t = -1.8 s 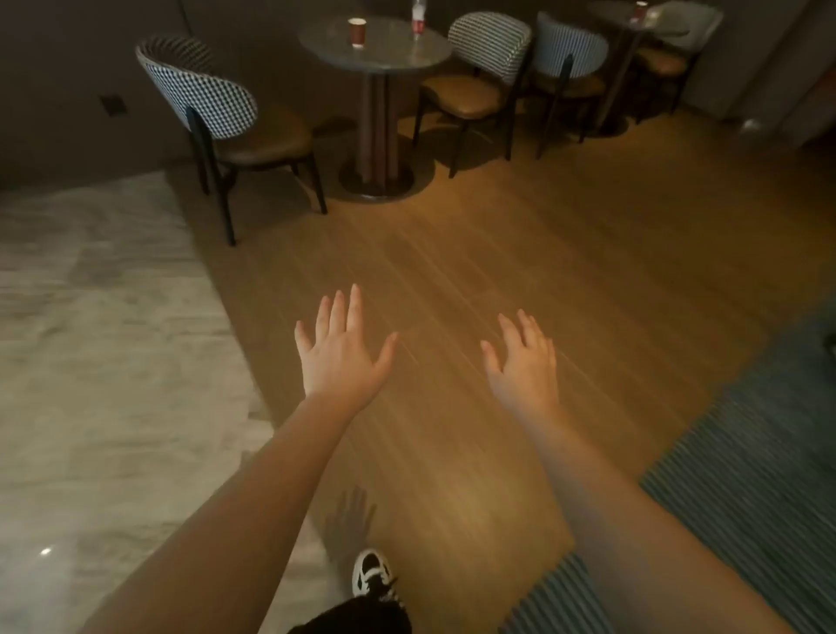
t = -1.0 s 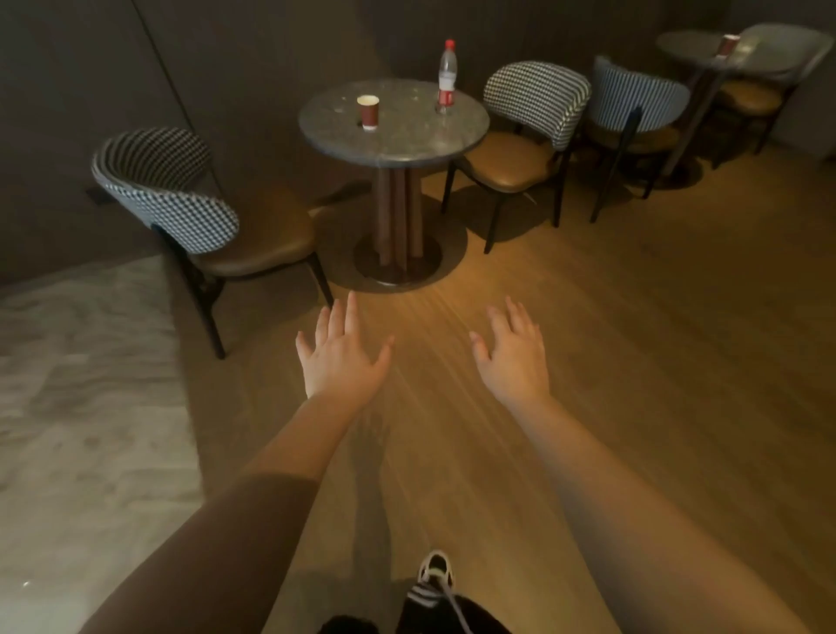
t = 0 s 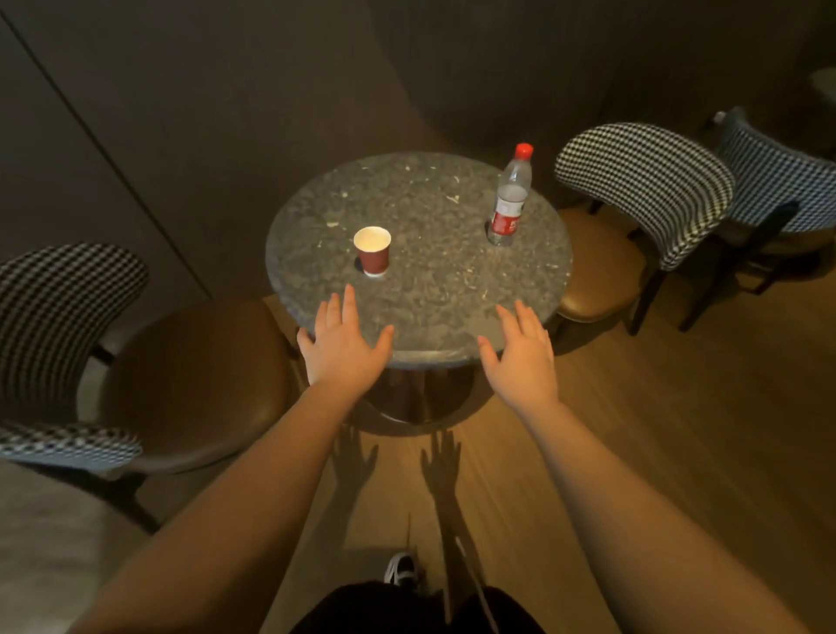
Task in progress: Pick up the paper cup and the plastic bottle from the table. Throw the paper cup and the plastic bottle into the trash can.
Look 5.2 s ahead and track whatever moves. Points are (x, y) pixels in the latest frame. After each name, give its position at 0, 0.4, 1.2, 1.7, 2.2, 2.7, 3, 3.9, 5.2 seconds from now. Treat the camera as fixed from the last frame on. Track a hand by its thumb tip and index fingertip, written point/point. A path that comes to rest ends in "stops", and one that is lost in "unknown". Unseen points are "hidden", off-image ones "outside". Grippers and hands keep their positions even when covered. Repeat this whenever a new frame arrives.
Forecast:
red paper cup: (374, 250) (374, 250) (420, 234) (450, 233) (559, 369) outside hidden hidden hidden
plastic bottle with red cap: (511, 196) (511, 196) (509, 191) (545, 206) (689, 431) outside hidden hidden hidden
left hand: (388, 323)/(345, 283) (413, 250)/(360, 218) (445, 235)/(406, 215) (471, 241)/(441, 215) (572, 393)/(560, 342) outside unknown
right hand: (483, 335)/(502, 305) (509, 247)/(520, 229) (490, 199)/(513, 182) (524, 210)/(548, 202) (647, 419)/(697, 427) outside unknown

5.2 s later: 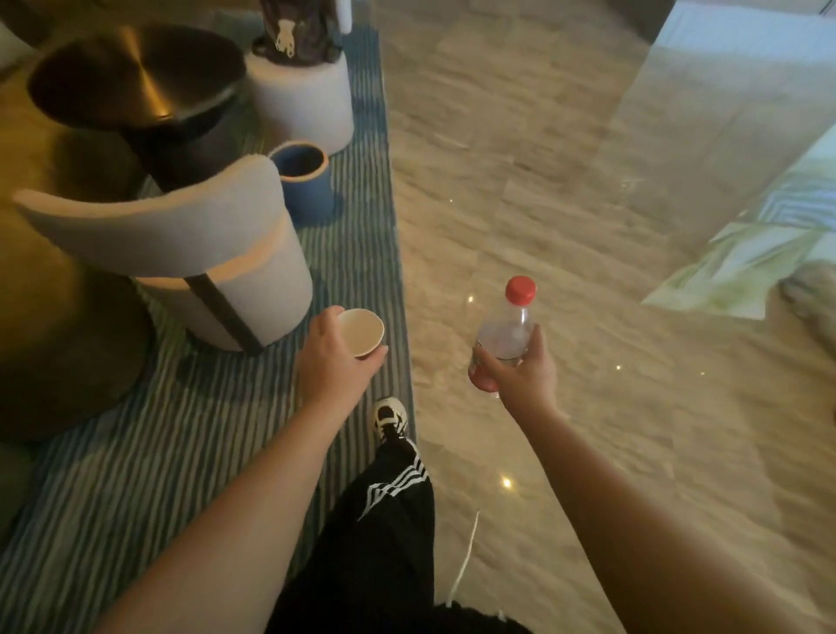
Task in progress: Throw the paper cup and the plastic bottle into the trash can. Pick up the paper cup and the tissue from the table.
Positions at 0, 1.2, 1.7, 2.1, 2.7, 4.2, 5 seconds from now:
red paper cup: (359, 333) (312, 40) (291, 77) (289, 139) (300, 137) hidden hidden
plastic bottle with red cap: (503, 336) outside (302, 25) (282, 85) (290, 145) hidden hidden
left hand: (385, 346)/(342, 312) (327, 49)/(300, 36) (302, 77)/(279, 78) (297, 136)/(276, 143) (295, 141)/(283, 154) (290, 144)/(291, 170) outside
right hand: (475, 347)/(508, 332) (360, 6)/outside (303, 38)/(300, 30) (286, 93)/(280, 93) (297, 142)/(282, 136) (231, 129)/(208, 144) outside

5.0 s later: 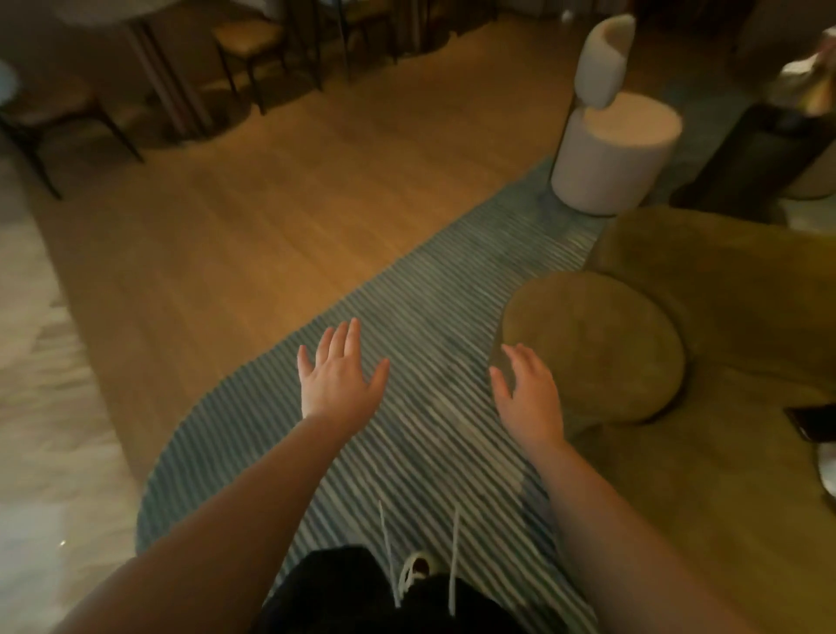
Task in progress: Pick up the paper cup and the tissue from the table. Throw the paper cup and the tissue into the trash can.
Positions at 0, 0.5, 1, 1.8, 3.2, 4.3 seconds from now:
red paper cup: hidden (827, 45) (827, 45) (827, 45) (827, 45) (784, 29)
crumpled white tissue: hidden (797, 65) (797, 65) (797, 65) (811, 72) (802, 46)
left hand: (385, 356)/(350, 317) (499, 156)/(483, 141) (570, 75)/(561, 63) (715, 35)/(709, 29) (833, 39)/(831, 20) (786, 27)/(796, 13)
right hand: (494, 366)/(505, 345) (565, 186)/(575, 182) (628, 109)/(639, 109) (749, 62)/(761, 65) (810, 69)/(812, 71) (806, 40)/(809, 43)

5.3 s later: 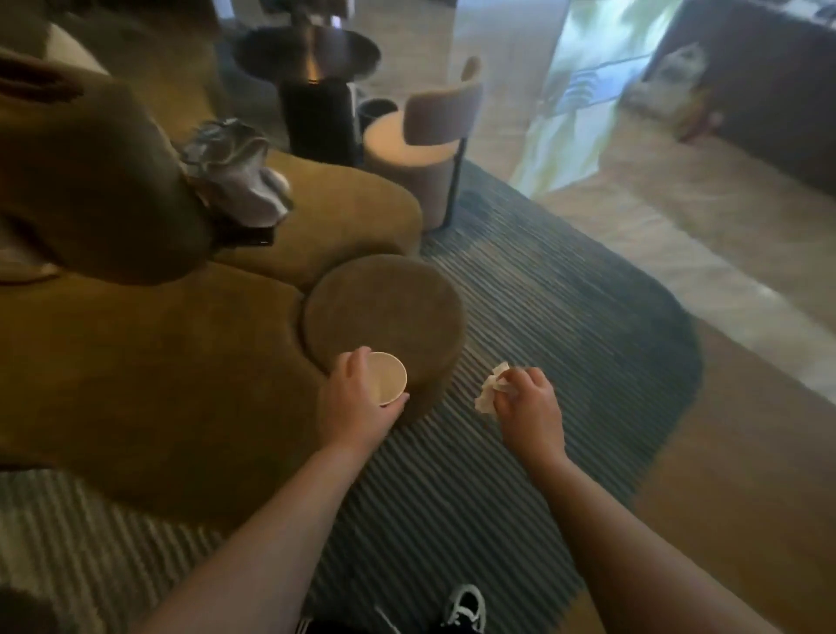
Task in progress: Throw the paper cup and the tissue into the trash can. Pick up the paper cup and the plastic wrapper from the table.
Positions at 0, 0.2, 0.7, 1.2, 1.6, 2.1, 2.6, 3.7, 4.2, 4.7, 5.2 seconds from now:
red paper cup: (383, 378) (499, 369) (596, 288) (600, 173) (569, 120) (533, 66) (478, 31) (414, 35) (391, 66) (386, 99) (391, 102)
crumpled white tissue: (492, 388) (647, 388) (720, 286) (689, 129) (647, 76) (600, 11) outside outside outside (381, 50) hidden
left hand: (411, 396)/(371, 350) (533, 385)/(498, 338) (630, 289)/(605, 254) (627, 162)/(606, 142) (593, 108)/(574, 95) (554, 52)/(537, 41) (495, 14)/(481, 7) (422, 14)/(415, 13) (392, 41)/(389, 47) (386, 79)/(389, 86) (412, 12)/(418, 19)
right hand: (495, 388)/(496, 379) (618, 394)/(618, 388) (688, 313)/(686, 312) (669, 168)/(669, 167) (632, 110)/(630, 111) (584, 53)/(582, 53) (515, 7)/(512, 7) (418, 6)/(415, 9) (384, 36)/(378, 38) (375, 83)/(367, 86) (388, 18)/(381, 24)

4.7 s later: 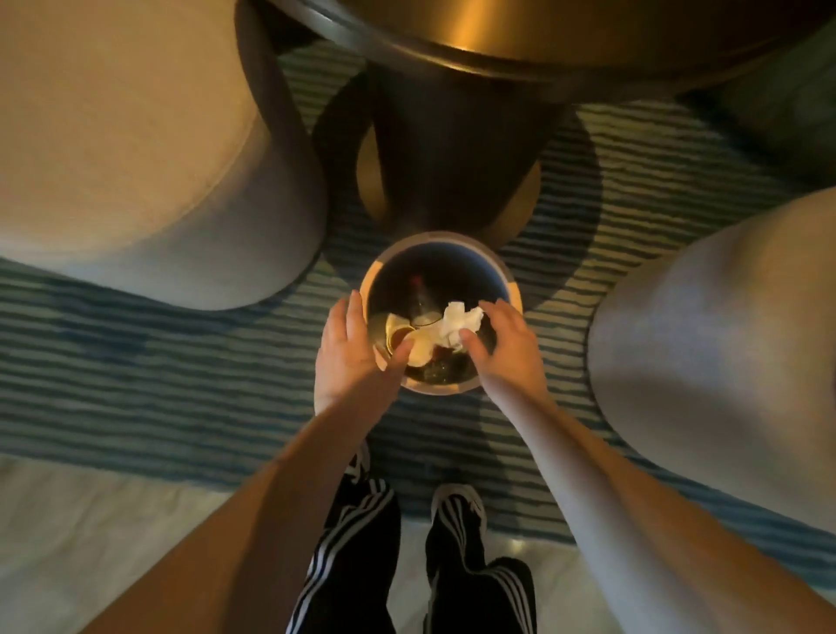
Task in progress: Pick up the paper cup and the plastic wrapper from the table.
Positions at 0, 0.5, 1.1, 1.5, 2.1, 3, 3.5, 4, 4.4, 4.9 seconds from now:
red paper cup: (410, 345) (390, 350) (390, 350) hidden hidden hidden hidden hidden hidden hidden
left hand: (411, 337)/(352, 285) outside unknown
right hand: (463, 329)/(482, 298) (443, 337)/(459, 248) unknown

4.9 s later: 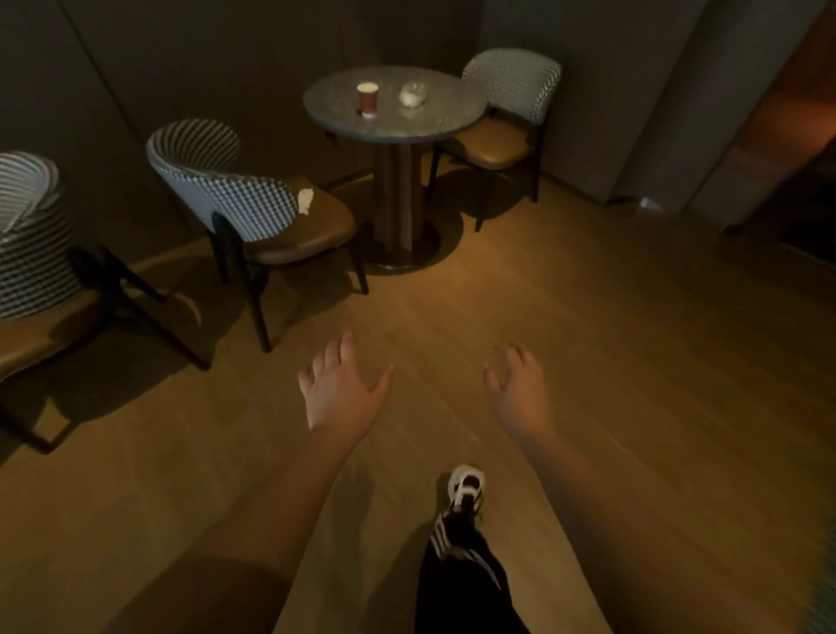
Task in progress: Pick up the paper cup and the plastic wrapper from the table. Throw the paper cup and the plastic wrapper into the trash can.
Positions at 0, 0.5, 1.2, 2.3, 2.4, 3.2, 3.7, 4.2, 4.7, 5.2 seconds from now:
red paper cup: (368, 99) (368, 99) (368, 99) (317, 102) (304, 111) (258, 168) (258, 176) (256, 135) (249, 127) (314, 215)
crumpled clear plastic wrapper: (413, 94) (413, 94) (413, 94) (373, 108) (358, 111) (297, 198) (300, 209) (287, 131) (259, 108) (269, 187)
crumpled white tissue: (304, 200) (304, 200) (304, 200) (304, 200) (304, 200) (301, 210) (302, 216) (289, 140) (263, 120) (273, 193)
left hand: (388, 363)/(347, 327) (405, 165)/(373, 152) (379, 88)/(354, 81) (331, 100)/(307, 93) (317, 109)/(292, 101) (271, 161)/(245, 160) (271, 169)/(245, 168) (269, 129)/(240, 126) (262, 117)/(231, 118) (311, 191)/(309, 205)
right hand: (485, 363)/(495, 346) (466, 173)/(468, 165) (412, 96)/(415, 96) (374, 105)/(370, 105) (360, 109)/(356, 110) (296, 201)/(292, 194) (304, 211)/(300, 206) (288, 131)/(283, 129) (265, 112)/(258, 114) (281, 185)/(269, 192)

